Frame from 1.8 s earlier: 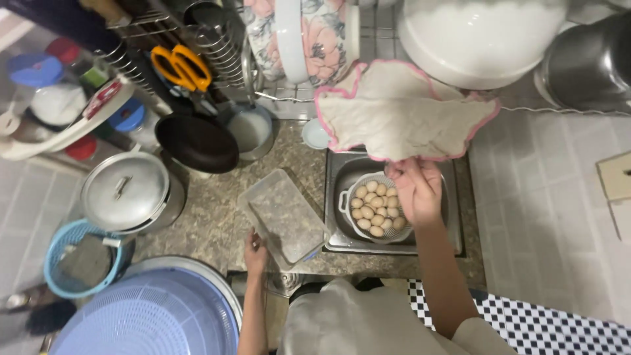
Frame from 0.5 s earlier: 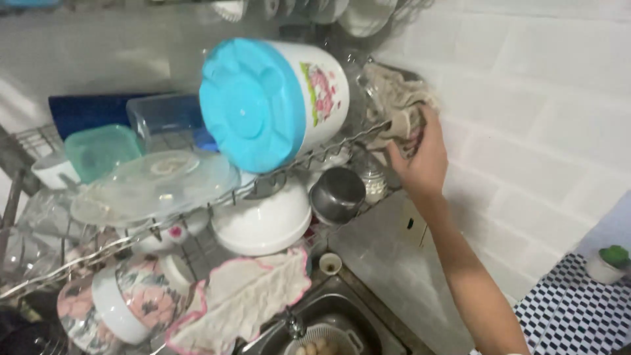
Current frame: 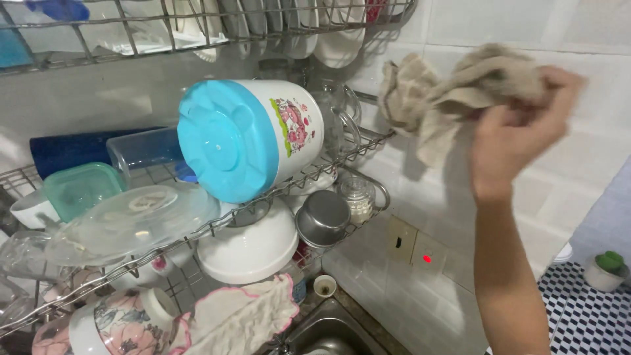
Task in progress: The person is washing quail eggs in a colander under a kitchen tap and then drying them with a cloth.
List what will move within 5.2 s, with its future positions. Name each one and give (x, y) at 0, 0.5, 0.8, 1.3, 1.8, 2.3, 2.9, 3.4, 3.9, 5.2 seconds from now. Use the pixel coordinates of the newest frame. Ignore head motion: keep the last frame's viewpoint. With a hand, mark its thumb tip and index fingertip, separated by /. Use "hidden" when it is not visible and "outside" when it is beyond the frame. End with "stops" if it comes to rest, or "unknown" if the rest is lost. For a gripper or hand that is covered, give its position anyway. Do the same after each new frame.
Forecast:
beige cloth: (456, 94) outside outside outside outside outside outside outside outside outside
right hand: (510, 112)/(527, 83) (381, 339)/(381, 292) outside/(333, 336) outside outside outside outside outside outside outside

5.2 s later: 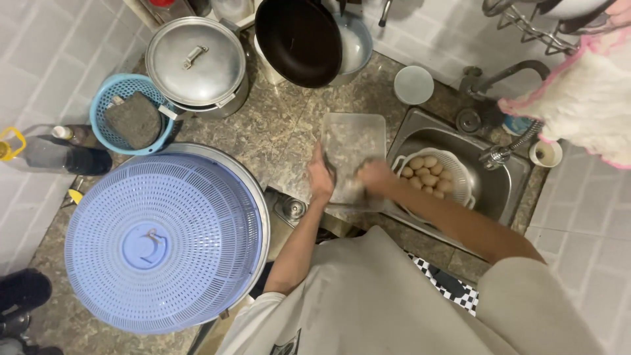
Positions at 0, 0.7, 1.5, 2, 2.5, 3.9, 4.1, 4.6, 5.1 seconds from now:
beige cloth: (353, 184) (337, 180) (340, 159) (371, 182) (402, 205) (513, 229) (541, 240) (549, 241) (506, 256)
clear rectangular plastic container: (354, 160) (352, 166) (349, 129) (337, 164) stops
left hand: (324, 165)/(318, 138) (325, 160)/(325, 152) (330, 164)/(315, 144) unknown
right hand: (369, 185)/(355, 181) (336, 171)/(335, 162) (365, 156)/(350, 151) unknown

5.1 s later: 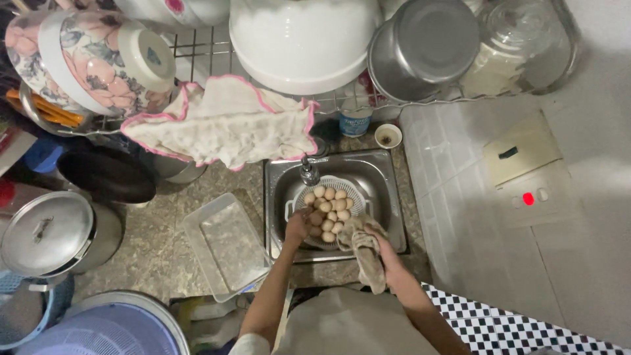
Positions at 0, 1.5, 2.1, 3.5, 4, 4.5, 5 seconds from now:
beige cloth: (363, 247) (363, 221) (324, 229) (304, 235) (314, 224) (318, 225) (318, 228)
pale egg: hidden (313, 205) (303, 225) (278, 227) (284, 224) (289, 221) (295, 218)
left hand: (313, 218)/(312, 209) (302, 205)/(313, 203) (305, 229)/(306, 223) (279, 238)/(278, 216) (294, 234)/(290, 203) (295, 235)/(291, 196) (293, 233)/(293, 208)
right hand: (367, 229)/(356, 235) (378, 212)/(363, 210) (319, 250)/(326, 222) (302, 225)/(299, 217) (316, 213)/(313, 207) (311, 224)/(314, 211) (318, 211)/(319, 205)

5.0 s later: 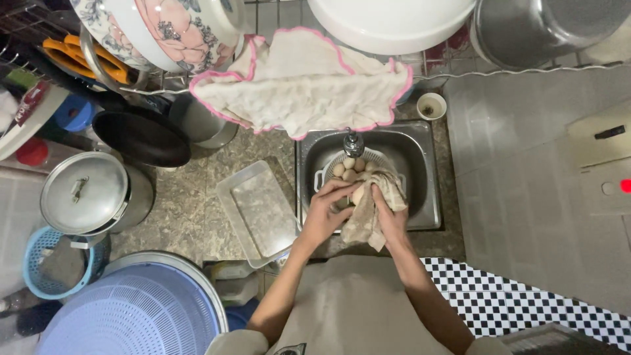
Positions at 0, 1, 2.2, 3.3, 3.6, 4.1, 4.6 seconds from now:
beige cloth: (374, 206) (366, 197) (381, 194) (386, 196) (393, 197) (371, 194) (356, 204)
left hand: (354, 212)/(357, 185) (342, 198)/(352, 196) (357, 200)/(354, 180) (357, 206)/(350, 183) (348, 202)/(348, 180) (351, 206)/(351, 183) (333, 193)/(336, 178)
right hand: (375, 189)/(374, 182) (358, 210)/(368, 187) (370, 201)/(374, 182) (376, 190)/(379, 179) (372, 195)/(390, 179) (355, 203)/(361, 186) (352, 218)/(355, 191)

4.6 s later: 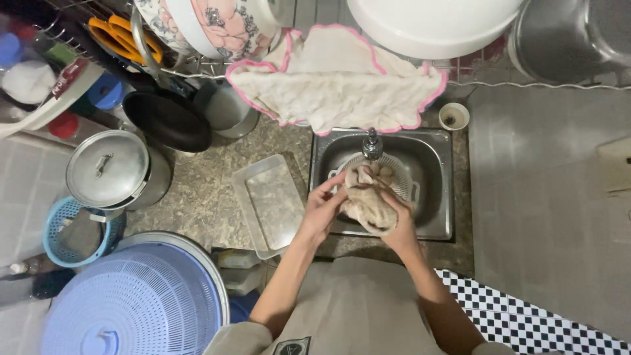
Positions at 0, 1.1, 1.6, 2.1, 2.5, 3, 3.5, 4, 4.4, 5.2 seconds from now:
beige cloth: (368, 202) (362, 206) (357, 205) (377, 208) (380, 204) (382, 202) (371, 201) (370, 209) (377, 198) (378, 194)
pale egg: hidden hidden hidden (358, 201) (364, 194) (359, 204) (356, 193) (363, 192) (363, 192) (355, 185)
left hand: (345, 190)/(349, 175) (348, 196)/(352, 189) (339, 192)/(342, 176) (361, 214)/(357, 188) (364, 210)/(367, 184) (355, 215)/(353, 190) (357, 207)/(361, 176) (360, 204)/(355, 170) (362, 204)/(366, 185) (353, 198)/(354, 181)
right hand: (363, 216)/(368, 189) (358, 220)/(364, 191) (351, 218)/(359, 202) (379, 190)/(369, 186) (382, 178)/(364, 174) (377, 194)/(374, 188) (366, 197)/(362, 186) (376, 188)/(353, 187) (375, 186)/(370, 179) (363, 202)/(368, 187)

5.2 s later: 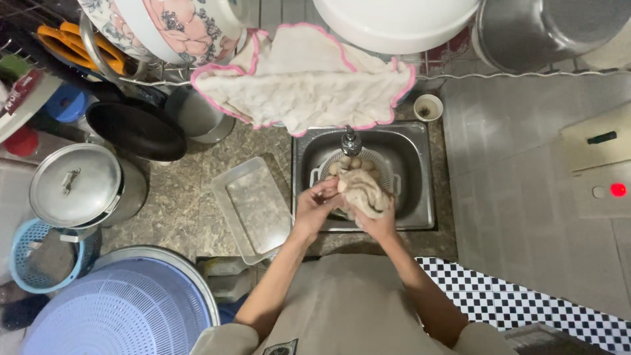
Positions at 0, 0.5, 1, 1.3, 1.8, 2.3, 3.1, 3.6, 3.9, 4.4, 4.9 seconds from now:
beige cloth: (365, 193) (356, 196) (358, 196) (359, 198) (369, 192) (363, 216) (363, 198) (364, 197) (363, 206) (361, 213) (366, 198)
pale egg: (342, 185) (336, 192) (334, 192) (335, 188) (338, 181) (342, 202) (345, 189) (346, 191) (343, 196) (348, 188) (338, 193)
left hand: (341, 198)/(340, 181) (338, 201)/(338, 183) (337, 202)/(337, 184) (338, 207)/(342, 189) (331, 183)/(335, 169) (337, 213)/(348, 197) (346, 200)/(343, 188) (346, 199)/(342, 189) (340, 191)/(343, 195) (348, 198)/(340, 176) (340, 206)/(342, 177)
right hand: (350, 202)/(354, 186) (350, 196)/(349, 187) (349, 206)/(348, 194) (356, 193)/(352, 185) (361, 205)/(363, 190) (368, 195)/(351, 196) (361, 203)/(354, 191) (363, 209)/(357, 199) (350, 220)/(353, 188) (368, 186)/(347, 183) (362, 203)/(360, 193)

